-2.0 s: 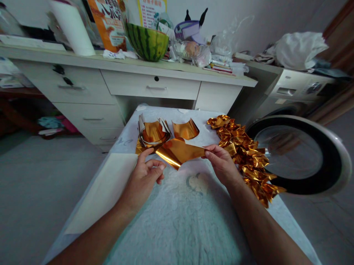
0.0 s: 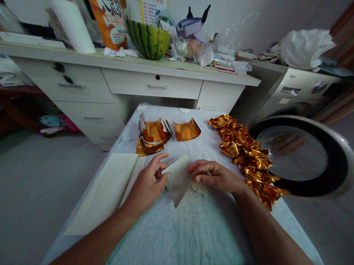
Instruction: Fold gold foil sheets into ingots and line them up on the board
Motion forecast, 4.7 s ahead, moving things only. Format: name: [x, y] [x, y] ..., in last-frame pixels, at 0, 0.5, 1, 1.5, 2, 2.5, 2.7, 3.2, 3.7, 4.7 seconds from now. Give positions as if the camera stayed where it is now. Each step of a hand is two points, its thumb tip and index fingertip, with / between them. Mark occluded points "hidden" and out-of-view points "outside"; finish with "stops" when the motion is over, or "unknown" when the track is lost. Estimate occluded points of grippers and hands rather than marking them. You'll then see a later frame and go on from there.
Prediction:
left hand: [169, 174]/[169, 156] [172, 170]/[175, 164] [174, 172]/[173, 172] [173, 171]/[170, 177] [170, 168]/[169, 171] stops
right hand: [196, 179]/[192, 184] [189, 166]/[192, 168] [190, 165]/[195, 166] [193, 161]/[193, 164] [193, 162]/[196, 168] [193, 163]/[196, 168] [193, 163]/[196, 168] [195, 161]/[196, 164] [195, 162]/[197, 165] [193, 163]/[195, 168]

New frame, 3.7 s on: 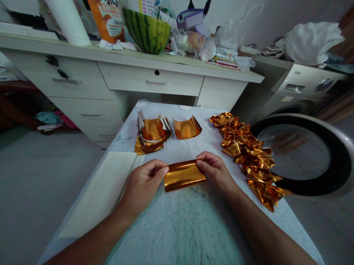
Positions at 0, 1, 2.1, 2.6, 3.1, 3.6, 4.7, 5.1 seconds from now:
gold foil sheet with white backing: [183, 175] [182, 177] [180, 180] [180, 179] [181, 181] [178, 182] [177, 183] [180, 183]
left hand: [168, 168]/[168, 172] [168, 169]/[167, 169] [164, 175]/[166, 177] [167, 178]/[173, 183] [174, 187]/[173, 185] [169, 186]/[174, 183] [164, 195]/[174, 182] [162, 195]/[174, 183]
right hand: [196, 161]/[198, 164] [194, 162]/[196, 167] [191, 168]/[190, 171] [191, 168]/[190, 170] [192, 168]/[193, 169] [184, 177]/[176, 181] [170, 195]/[180, 177] [185, 190]/[190, 169]

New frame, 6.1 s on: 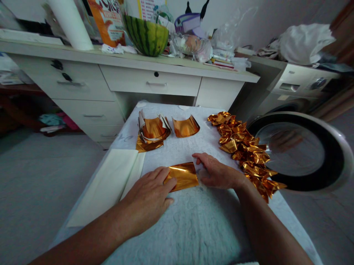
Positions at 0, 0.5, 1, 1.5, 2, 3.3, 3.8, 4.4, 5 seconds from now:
left hand: [170, 197]/[175, 188] [178, 192]/[178, 182] [171, 184]/[174, 182] [169, 182]/[172, 183] [173, 180]/[174, 186] [170, 179]/[170, 186] [169, 179]/[168, 184] [166, 180]/[168, 184] [165, 179]/[167, 183]
right hand: [203, 179]/[192, 158] [184, 192]/[184, 178] [189, 184]/[184, 179] [191, 178]/[189, 180] [190, 178]/[189, 182] [190, 174]/[192, 179] [191, 174]/[194, 178] stops

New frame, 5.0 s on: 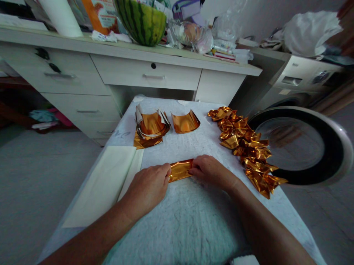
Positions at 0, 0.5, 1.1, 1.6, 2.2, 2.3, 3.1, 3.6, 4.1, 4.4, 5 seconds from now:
left hand: [165, 176]/[167, 180] [165, 175]/[168, 178] [165, 179]/[168, 180] [164, 178]/[167, 176] [164, 178]/[166, 174] [164, 178]/[166, 174] [166, 178]/[172, 178] [165, 187]/[176, 180] [166, 195]/[177, 181] [170, 192]/[177, 183] [168, 191]/[178, 183]
right hand: [190, 170]/[194, 173] [191, 171]/[195, 175] [190, 171]/[194, 173] [191, 171]/[194, 174] [192, 171]/[195, 174] [192, 171]/[195, 174] [192, 171]/[195, 174] [191, 170]/[195, 174] [192, 171]/[196, 174] [193, 171]/[198, 176] [190, 171]/[185, 174]

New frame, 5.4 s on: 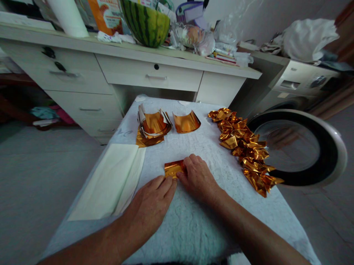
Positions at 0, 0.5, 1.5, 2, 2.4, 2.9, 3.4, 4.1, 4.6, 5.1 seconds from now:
left hand: [161, 192]/[174, 182] [157, 193]/[170, 182] [163, 187]/[168, 190] [173, 180]/[175, 180] [174, 178]/[174, 180] [174, 177]/[175, 179] [175, 180]/[177, 178] [173, 176]/[175, 179] [169, 175]/[168, 180] [166, 177]/[167, 181]
right hand: [179, 172]/[183, 169] [172, 173]/[183, 168] [197, 170]/[199, 158] [199, 170]/[202, 161] [199, 170]/[202, 162] [200, 169]/[199, 167] [191, 174]/[190, 173] [184, 175]/[184, 175] [176, 174]/[182, 170] [177, 175]/[185, 169]

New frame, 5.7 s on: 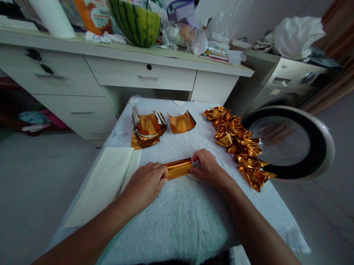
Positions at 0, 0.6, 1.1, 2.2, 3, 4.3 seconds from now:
gold foil sheet with white backing: [178, 169] [178, 170] [178, 172] [176, 170] [175, 168] [171, 155]
left hand: [163, 178]/[164, 182] [162, 178]/[163, 180] [163, 177]/[165, 172] [167, 163]/[162, 156] [162, 160]/[155, 150] [165, 158]/[168, 158]
right hand: [192, 169]/[194, 163] [191, 171]/[190, 165] [191, 173]/[192, 170] [191, 162]/[194, 154] [191, 161]/[194, 160] [193, 156]/[194, 159]

